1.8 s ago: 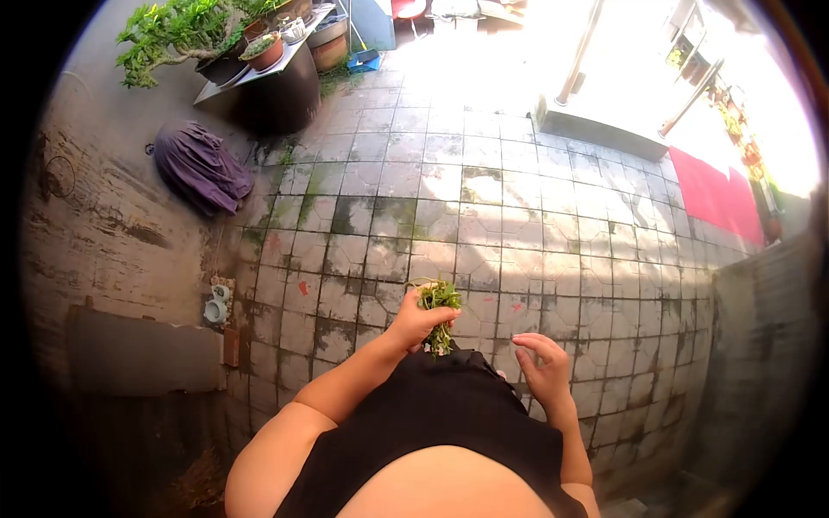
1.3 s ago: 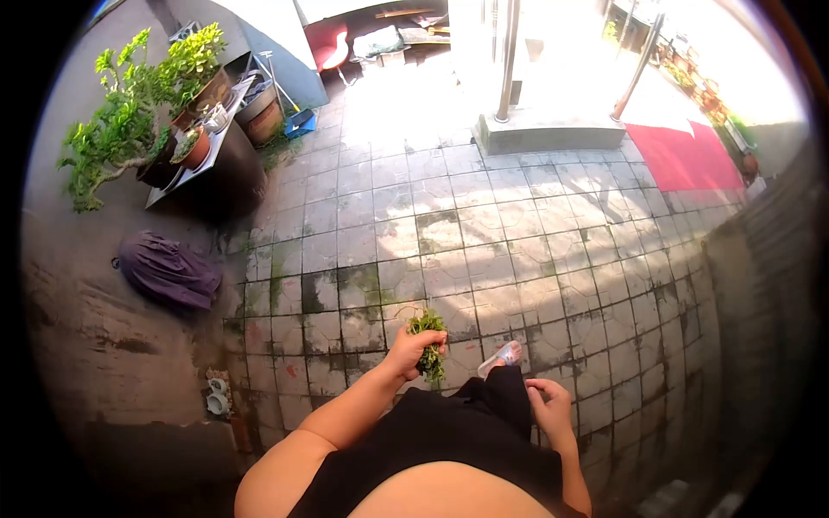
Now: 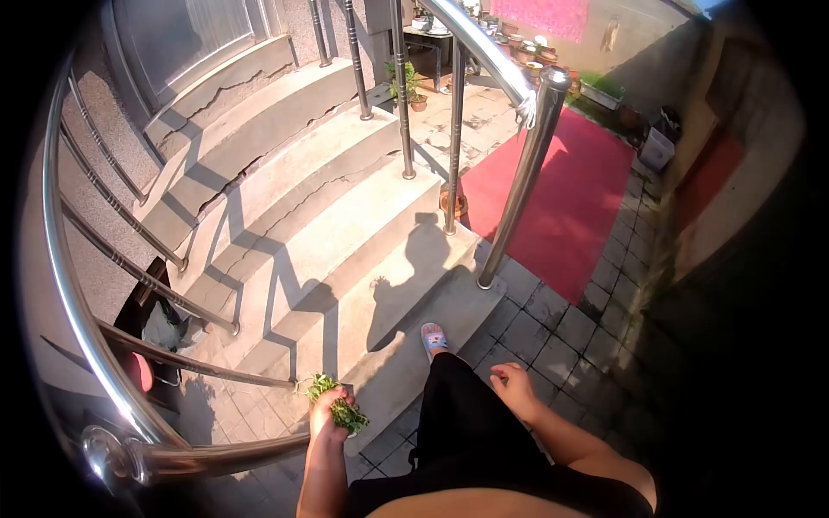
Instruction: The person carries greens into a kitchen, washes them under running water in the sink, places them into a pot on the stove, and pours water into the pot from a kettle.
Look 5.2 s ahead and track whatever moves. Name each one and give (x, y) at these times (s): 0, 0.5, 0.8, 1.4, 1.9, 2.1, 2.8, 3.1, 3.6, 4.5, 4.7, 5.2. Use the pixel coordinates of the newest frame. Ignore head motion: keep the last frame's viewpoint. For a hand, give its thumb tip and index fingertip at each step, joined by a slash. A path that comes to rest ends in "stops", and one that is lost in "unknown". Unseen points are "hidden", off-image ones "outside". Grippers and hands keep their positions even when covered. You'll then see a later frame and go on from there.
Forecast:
bunch of leafy greens: (338, 404) (193, 263) (134, 154) (124, 65) (119, 42) (119, 23) (128, 4) hidden hidden hidden hidden hidden
metal door with glass pane: (194, 39) (194, 39) (194, 39) (194, 39) (194, 39) (194, 39) outside outside outside outside outside hidden
left hand: (337, 389)/(339, 394) (195, 253)/(197, 255) (137, 143)/(137, 149) (128, 59)/(127, 66) (120, 42)/(119, 44) (121, 23)/(122, 24) (132, 2)/(132, 3) unknown
right hand: (495, 377)/(494, 369) (321, 151)/(314, 148) (259, 114)/(260, 116) (211, 28)/(208, 30) (137, 5)/(136, 9) unknown

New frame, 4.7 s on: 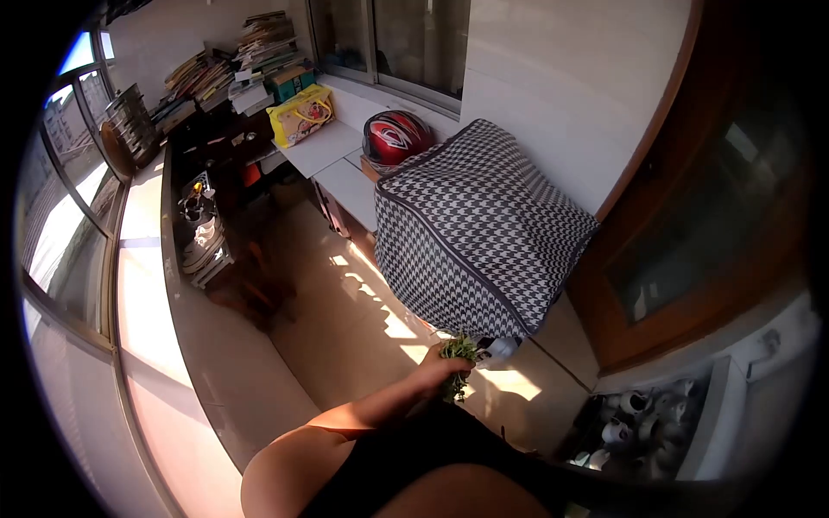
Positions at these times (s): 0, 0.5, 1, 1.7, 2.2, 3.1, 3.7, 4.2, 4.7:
bunch of leafy greens: (457, 363) (502, 336) (509, 364) (585, 417) (626, 347) (643, 251) (638, 187) (646, 168) (652, 154)
metal door with glass pane: (648, 495) outside outside outside outside stops
wooden door with frosted glass: (706, 220) (706, 220) (706, 220) (706, 220) (706, 220) (726, 184) hidden hidden (723, 160)
left hand: (468, 362)/(465, 354) (498, 348)/(504, 345) (508, 377)/(515, 374) (589, 425)/(593, 422) (632, 349)/(631, 349) (648, 251)/(644, 250) (645, 185)/(635, 184) (655, 163)/(651, 162) (653, 158)/(654, 158)
right hand: (534, 448)/(529, 451) (476, 480)/(474, 483) outside/(403, 505) outside (505, 514)/(496, 515) (665, 177)/(668, 170) (674, 171)/(677, 167) (690, 182)/(693, 181) (689, 174)/(692, 171)

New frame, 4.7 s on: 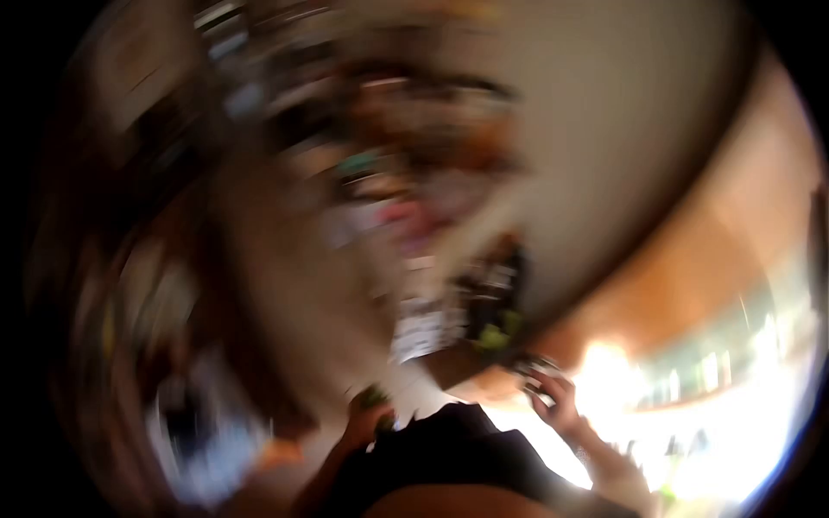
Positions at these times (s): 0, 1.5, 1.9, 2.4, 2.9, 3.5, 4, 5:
bunch of leafy greens: (376, 407) (690, 512) hidden hidden hidden hidden hidden hidden
left hand: (393, 417)/(391, 412) outside/(686, 517) unknown
right hand: (535, 393)/(532, 373) outside unknown

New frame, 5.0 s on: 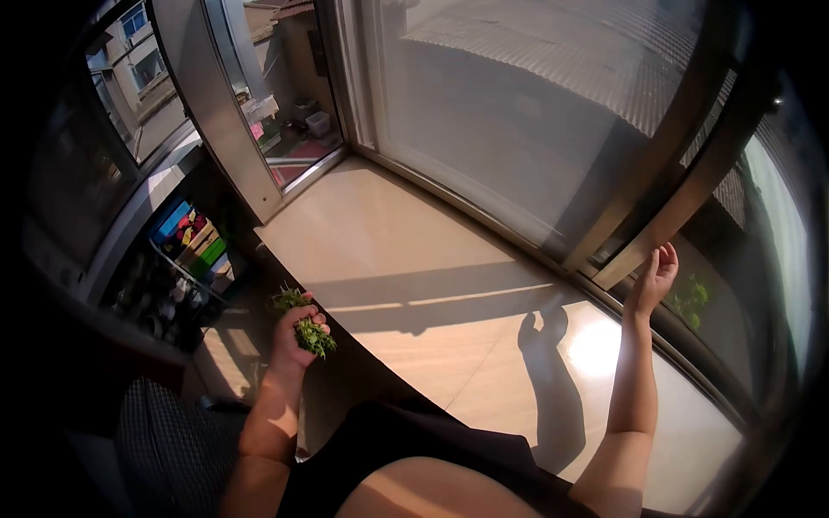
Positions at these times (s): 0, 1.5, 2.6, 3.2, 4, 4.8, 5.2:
bunch of leafy greens: (303, 322) (683, 174) (215, 310) (191, 321) (124, 331) (95, 407) (100, 448)
sliding glass window pane: (544, 104) (748, 243) hidden hidden hidden hidden hidden
left hand: (307, 310)/(308, 295) (684, 160)/(699, 155) (215, 311)/(212, 288) (194, 319)/(192, 303) (124, 325)/(124, 324) (94, 403)/(95, 406) (98, 448)/(100, 449)
right hand: (658, 250)/(665, 242) (761, 159)/(784, 162) (733, 40)/(734, 44) (583, 70)/(602, 62) (165, 254)/(159, 253) (98, 373)/(98, 376) (97, 424)/(97, 426)

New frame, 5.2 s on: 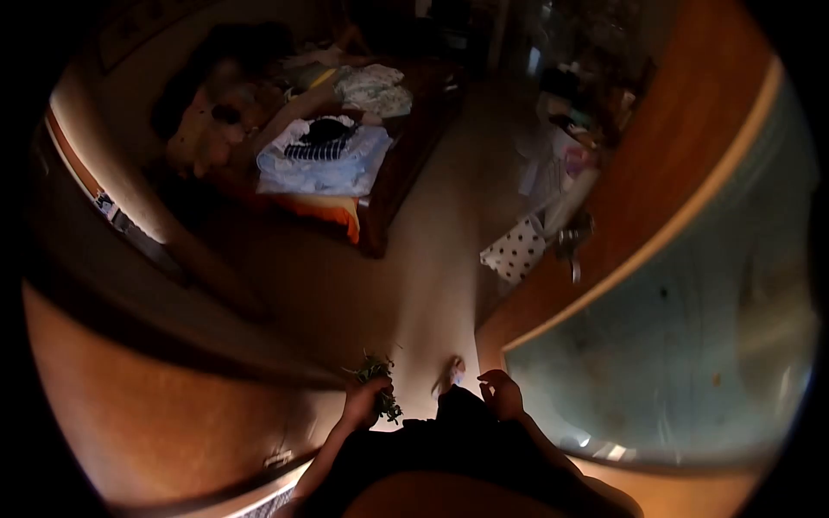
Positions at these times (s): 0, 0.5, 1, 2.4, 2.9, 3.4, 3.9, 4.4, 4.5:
bunch of leafy greens: (380, 386) (407, 185) (433, 123) (500, 191) (506, 193) (505, 250) (394, 281) (456, 306) (470, 315)
wooden door with frosted glass: (674, 311) (674, 311) (635, 352) outside (340, 324) stops
left hand: (388, 378)/(386, 374) (416, 184)/(413, 180) (439, 124)/(442, 124) (507, 195)/(515, 199) (513, 197)/(518, 202) (503, 251)/(501, 256) (388, 284)/(388, 289) (446, 311)/(446, 322) (461, 320)/(459, 327)
right hand: (485, 383)/(483, 376) (512, 246)/(520, 242) (508, 263)/(518, 276) (423, 468)/(400, 479) (582, 416)/(585, 422) (361, 310)/(362, 318) (301, 284)/(296, 291) (324, 321)/(312, 330) (350, 319)/(336, 330)

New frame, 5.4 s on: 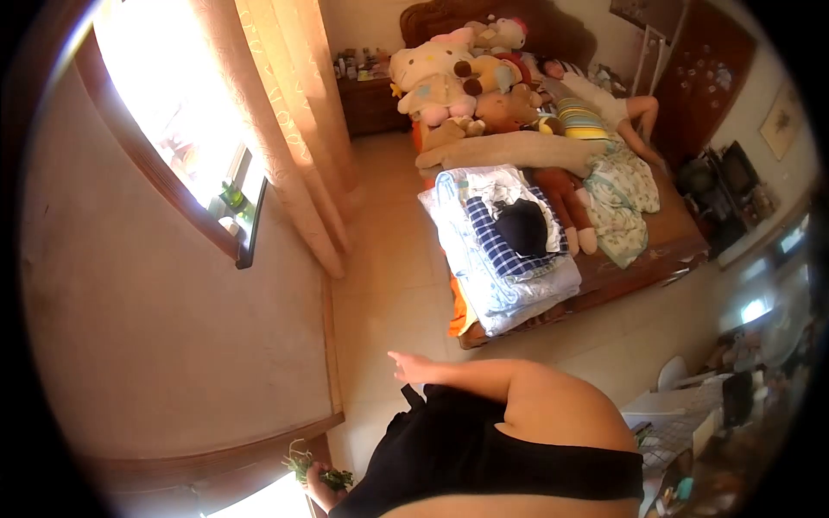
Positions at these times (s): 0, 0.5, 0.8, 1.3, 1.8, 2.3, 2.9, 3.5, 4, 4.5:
bunch of leafy greens: (317, 471) (319, 478) (318, 477) (311, 451) (316, 457) (321, 457) (324, 441) (322, 412) (320, 400) (363, 345)
left hand: (314, 464)/(316, 465) (317, 471)/(311, 471) (315, 472)/(313, 472) (310, 440)/(310, 443) (312, 448)/(317, 452) (316, 447)/(322, 453) (323, 433)/(324, 435) (325, 404)/(321, 405) (320, 385)/(321, 388) (368, 341)/(365, 336)
right hand: (396, 373)/(390, 351) (236, 226)/(245, 186) (246, 288)/(233, 250) (434, 377)/(437, 376) (427, 374)/(427, 372) (430, 377)/(427, 374) (432, 369)/(431, 368) (430, 344)/(427, 339) (460, 381)/(458, 374) (502, 351)/(503, 355)

